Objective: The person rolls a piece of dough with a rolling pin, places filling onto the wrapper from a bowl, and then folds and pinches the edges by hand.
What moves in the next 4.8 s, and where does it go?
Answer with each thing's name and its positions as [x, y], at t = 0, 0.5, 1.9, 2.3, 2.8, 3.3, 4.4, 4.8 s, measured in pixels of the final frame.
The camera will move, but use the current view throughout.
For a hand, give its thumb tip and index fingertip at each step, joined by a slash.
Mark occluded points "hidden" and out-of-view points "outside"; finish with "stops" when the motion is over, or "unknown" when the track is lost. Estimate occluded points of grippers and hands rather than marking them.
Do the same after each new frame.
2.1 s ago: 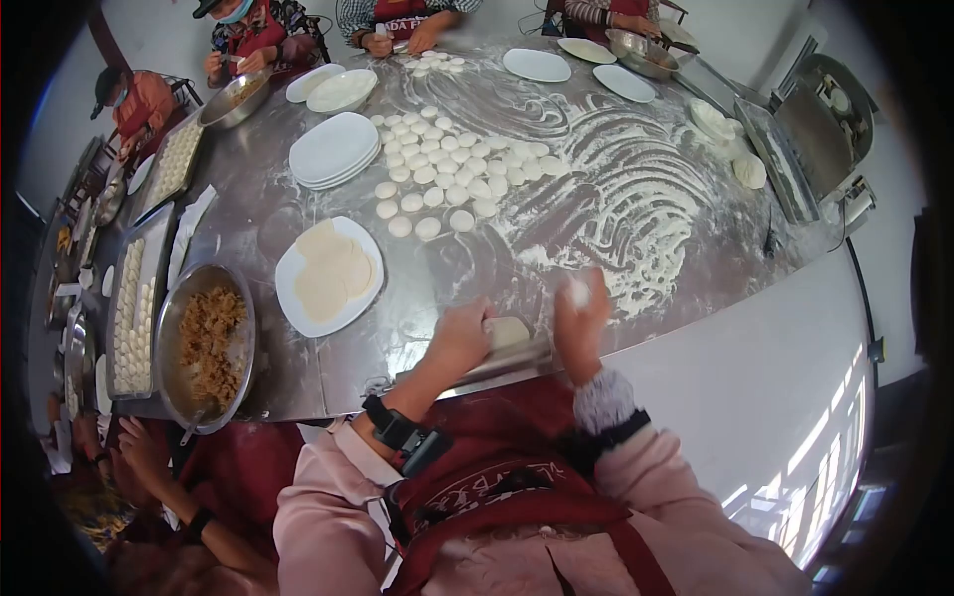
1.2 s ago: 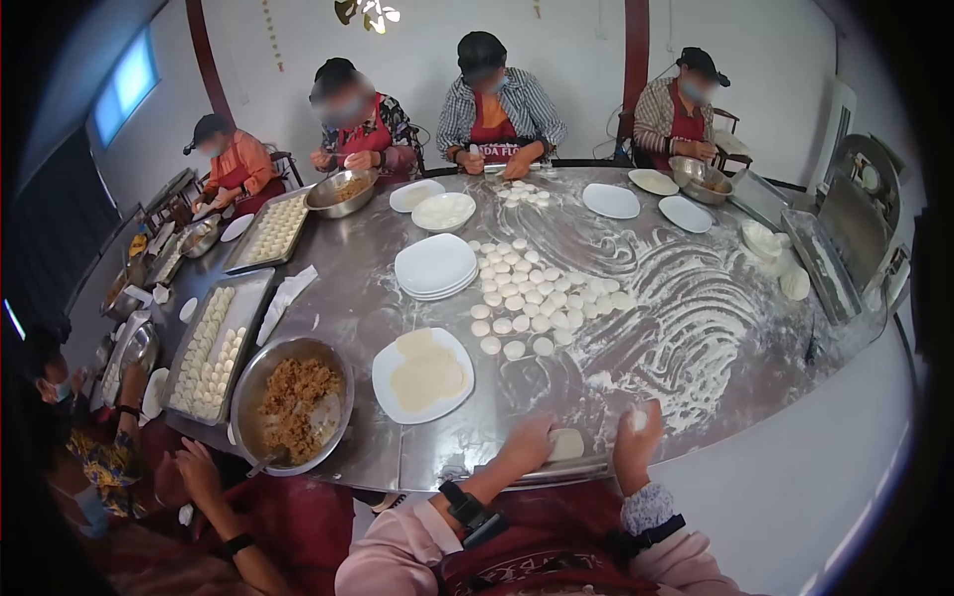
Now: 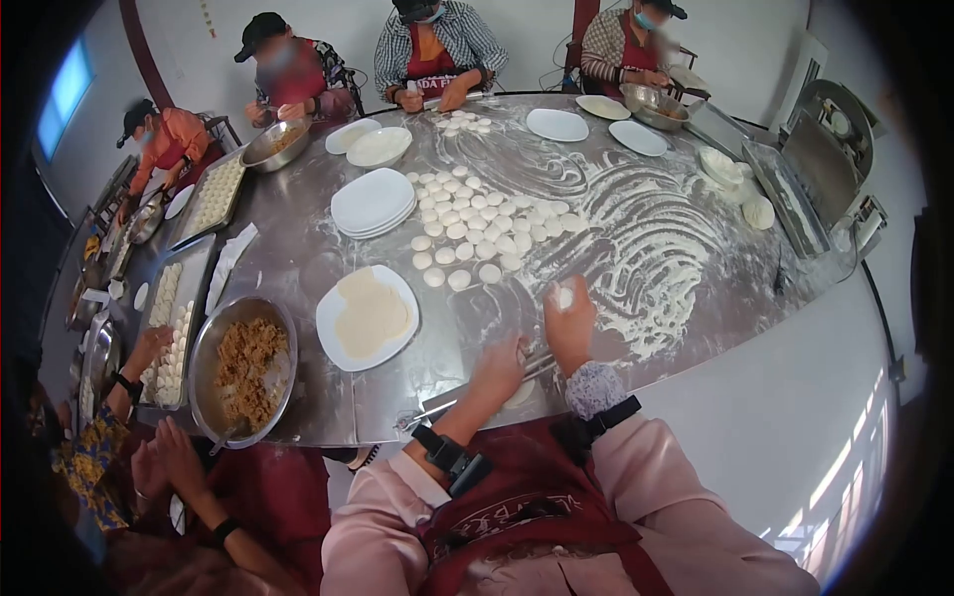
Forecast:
steel rolling pin with handle: [486, 386] [488, 384] [519, 413] [508, 390] [516, 393] [521, 406] [491, 379] [502, 385]
piece of dough: [516, 389] [517, 381] [369, 307] stops
piece of dough: [459, 280] [459, 280] [514, 370] [524, 361] [522, 372] stops
right hand: [552, 292]/[565, 286] [549, 288]/[563, 285] [583, 328]/[593, 331] [562, 306]/[572, 305] [570, 319]/[581, 307] [578, 328]/[589, 321] [551, 287]/[563, 284] [561, 301]/[573, 301]

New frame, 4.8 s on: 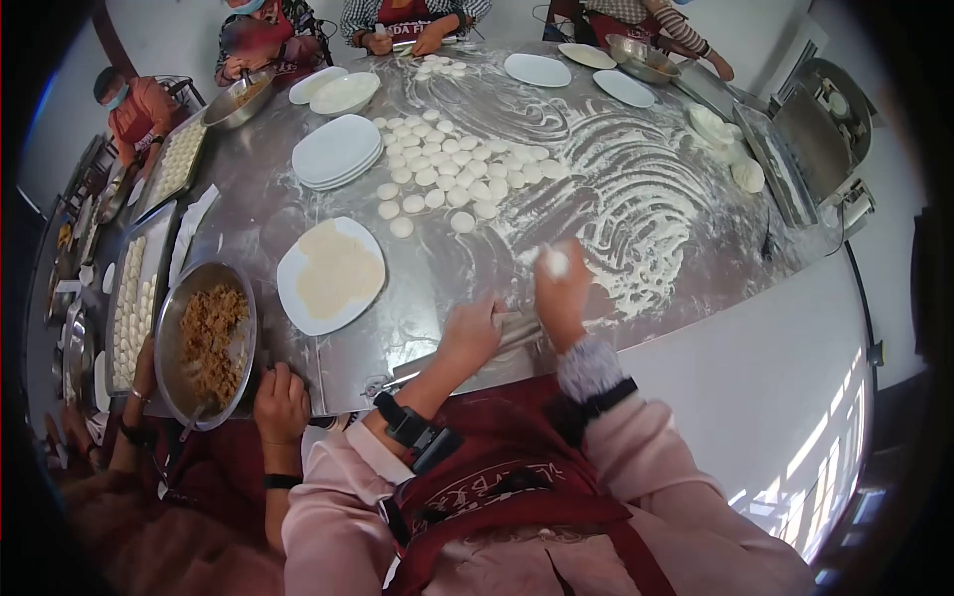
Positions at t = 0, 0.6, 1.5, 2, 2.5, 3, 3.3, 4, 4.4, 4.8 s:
steel rolling pin with handle: [477, 347] [470, 345] [462, 345] [470, 365] [490, 357] [484, 353] [501, 372] [465, 344] [466, 340] [475, 349]
piece of dough: [504, 328] [501, 336] [502, 339] [324, 247] [314, 244] stops
piece of dough: [462, 222] [462, 222] [462, 222] [462, 222] [494, 277] [512, 321] [508, 344] stops
left hand: [501, 315]/[498, 311] [502, 301]/[502, 293] [501, 309]/[503, 299] [326, 257]/[317, 240] [482, 273]/[485, 263] [519, 323]/[516, 318] [502, 329]/[497, 322] [501, 298]/[495, 291] [502, 302]/[500, 298] [508, 312]/[507, 306]
right hand: [542, 253]/[556, 253] [533, 241]/[546, 244] [531, 236]/[544, 232] [556, 275]/[567, 274] [559, 273]/[567, 276] [545, 256]/[555, 259] [564, 291]/[574, 289] [528, 234]/[542, 234] [533, 240]/[546, 239] [541, 250]/[554, 248]

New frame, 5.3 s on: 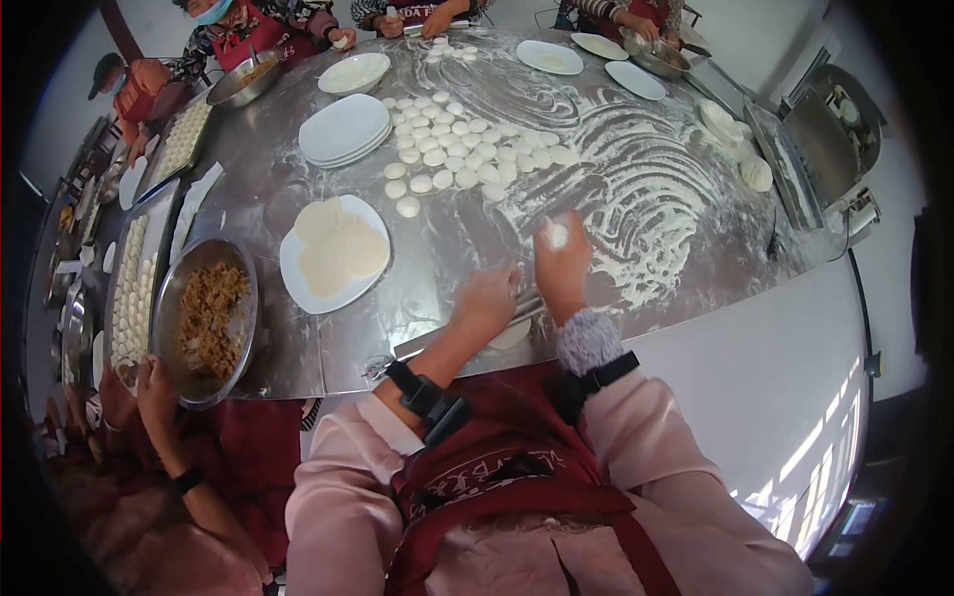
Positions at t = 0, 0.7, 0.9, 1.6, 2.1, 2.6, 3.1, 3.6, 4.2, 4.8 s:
steel rolling pin with handle: [474, 328] [503, 349] [480, 329] [491, 345] [480, 366] [476, 358] [478, 354] [476, 350] [489, 340] [506, 353]
white plate of wrappers: [335, 253] [335, 253] [335, 253] [335, 253] [335, 253] [330, 252] [330, 248] [265, 199] stops
piece of dough: [510, 329] [507, 316] [504, 333] [505, 315] [475, 302] [267, 198] stops
piece of dough: [407, 207] [407, 207] [407, 207] [407, 207] [407, 207] [407, 207] [407, 207] [408, 205] [478, 259] [506, 318]
left hand: [511, 286]/[510, 280] [501, 296]/[501, 291] [509, 290]/[508, 284] [492, 293]/[491, 285] [463, 295]/[462, 274] [368, 278]/[392, 236] [358, 275]/[380, 248] [388, 223]/[391, 196] [476, 282]/[497, 254] [510, 307]/[505, 301]
right hand: [546, 225]/[558, 226] [563, 266]/[577, 266] [546, 229]/[560, 229] [567, 260]/[576, 257] [581, 279]/[587, 279] [577, 278]/[583, 274] [578, 272]/[584, 276] [574, 272]/[580, 276] [572, 266]/[579, 269] [577, 274]/[587, 278]

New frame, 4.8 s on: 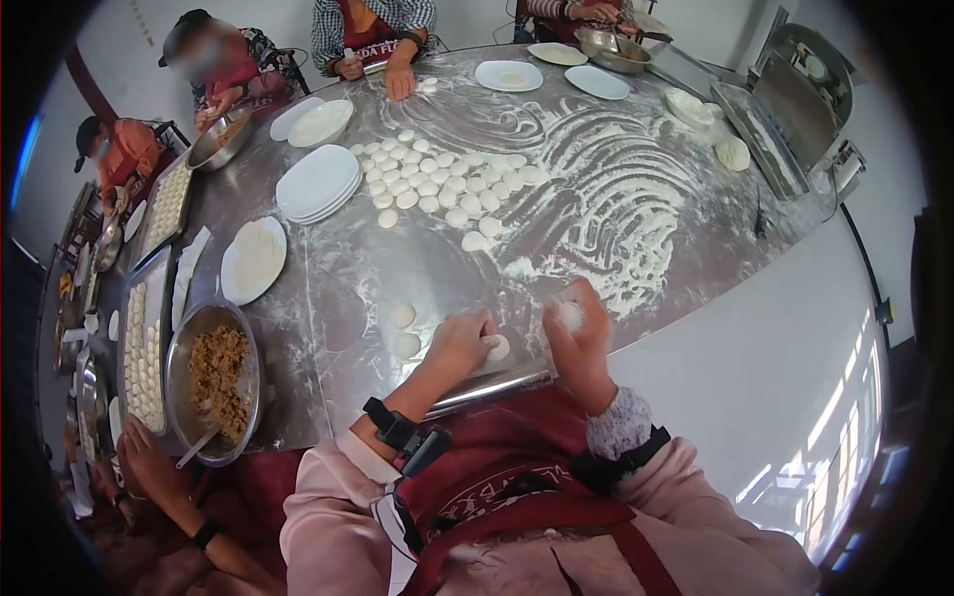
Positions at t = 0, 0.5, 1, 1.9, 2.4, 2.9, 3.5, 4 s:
steel rolling pin with handle: [489, 387] [489, 376] [479, 363] [478, 361] [464, 358] [460, 357] [482, 372] [486, 388]
right hand: [547, 303]/[558, 304] [544, 297]/[556, 291] [525, 273]/[539, 264] [523, 274]/[537, 267] [516, 254]/[527, 258] [510, 256]/[524, 251] [535, 285]/[547, 279] [550, 298]/[561, 293]

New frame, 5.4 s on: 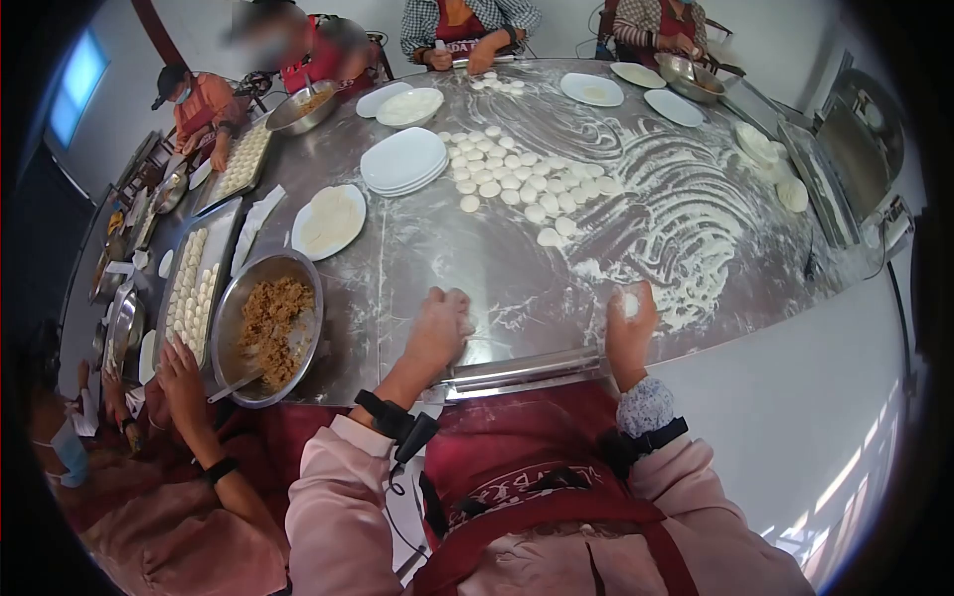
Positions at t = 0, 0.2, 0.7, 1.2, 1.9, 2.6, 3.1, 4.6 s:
steel rolling pin with handle: [522, 372] [526, 374] [531, 372] [539, 372] [533, 340] [544, 357] [537, 345] [522, 337]
piece of dough: [461, 326] [461, 336] [490, 349] [530, 329] [554, 322] [563, 339] [562, 331] [552, 344]
left hand: [462, 324]/[463, 304] [468, 340]/[460, 322] [484, 352]/[495, 334] [529, 330]/[529, 317] [559, 312]/[553, 311] [552, 327]/[547, 324] [554, 321]/[553, 317] [550, 311]/[552, 302]
right hand: [614, 293]/[624, 296] [616, 292]/[624, 296] [615, 294]/[625, 296] [615, 297]/[625, 300] [593, 257]/[605, 258] [604, 285]/[616, 282] [592, 264]/[605, 263] [586, 250]/[597, 246]

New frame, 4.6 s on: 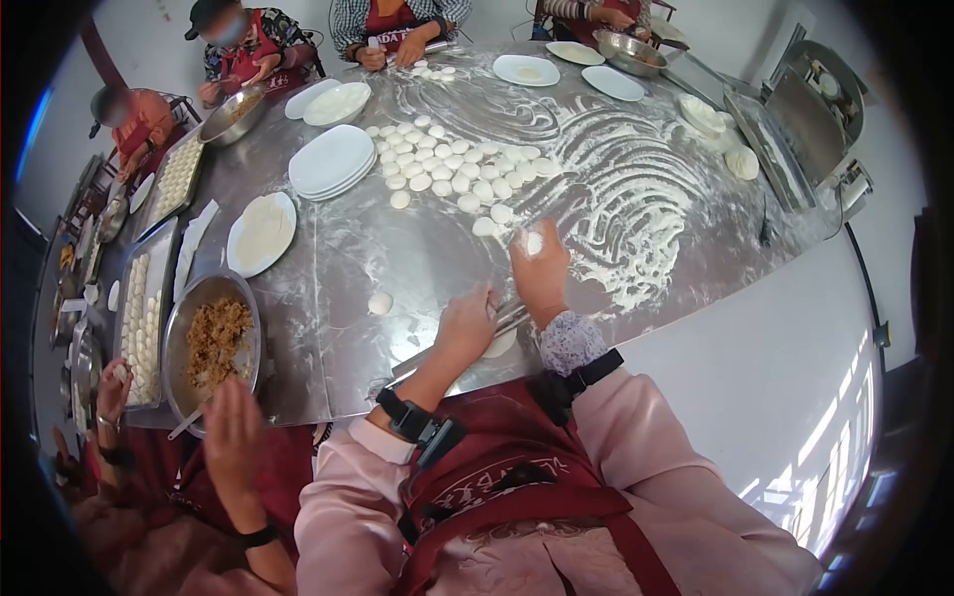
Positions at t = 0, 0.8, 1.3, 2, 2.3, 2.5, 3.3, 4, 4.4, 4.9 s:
steel rolling pin with handle: [464, 337] [486, 361] [484, 364] [469, 367] [467, 367] [473, 370] [494, 371] [467, 337] stops
piece of dough: [498, 338] [491, 331] [489, 333] [264, 216] [262, 230] stops
piece of dough: [380, 302] [380, 302] [380, 302] [380, 302] [388, 305] [437, 323] [500, 337] [496, 309] stops
left hand: [491, 306]/[492, 296] [476, 318]/[474, 313] [473, 316]/[474, 310] [273, 246]/[267, 241] [383, 306]/[383, 290] [438, 319]/[431, 313] [488, 325]/[484, 322] [498, 301]/[491, 300] stops
right hand: [523, 238]/[534, 233] [549, 276]/[559, 274] [547, 273]/[560, 272] [553, 274]/[563, 277] [551, 273]/[561, 272] [554, 273]/[566, 272] [551, 283]/[564, 281] [521, 241]/[536, 235] [513, 226]/[528, 225] [522, 240]/[538, 233]

